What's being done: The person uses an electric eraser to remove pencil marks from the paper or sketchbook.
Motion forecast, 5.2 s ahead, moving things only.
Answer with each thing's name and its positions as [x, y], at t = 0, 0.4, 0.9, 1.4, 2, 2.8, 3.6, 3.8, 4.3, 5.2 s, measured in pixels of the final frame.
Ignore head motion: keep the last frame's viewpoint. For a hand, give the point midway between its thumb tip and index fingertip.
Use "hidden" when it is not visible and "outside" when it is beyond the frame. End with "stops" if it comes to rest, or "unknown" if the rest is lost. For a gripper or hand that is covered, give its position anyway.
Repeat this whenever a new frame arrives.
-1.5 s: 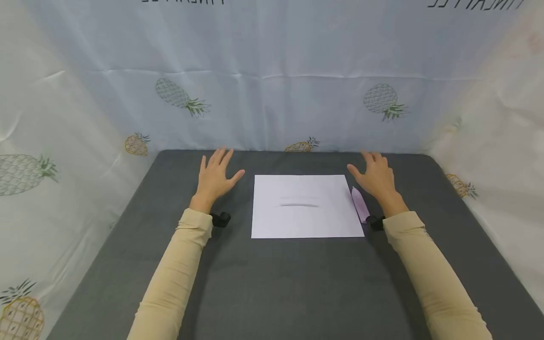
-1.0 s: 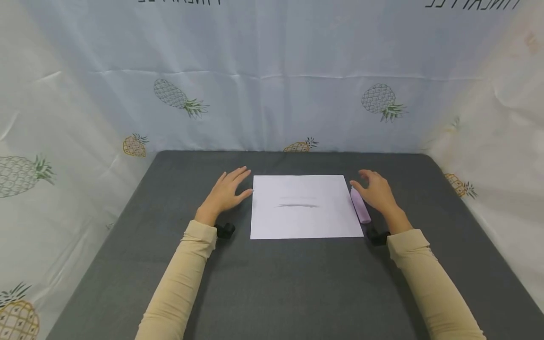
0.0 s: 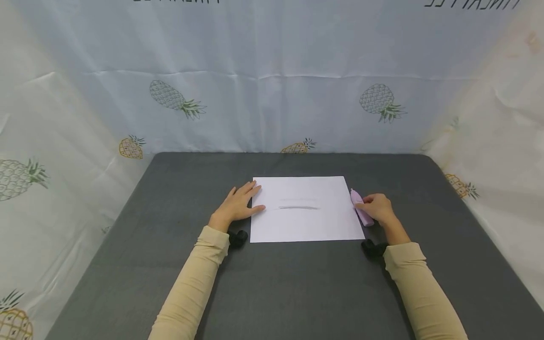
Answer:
lilac electric eraser: [361, 207] [360, 203] [348, 207] [347, 212] [345, 210] [341, 212] stops
right hand: [363, 205] [359, 200] [345, 207] [343, 214] [342, 212] [337, 212] stops

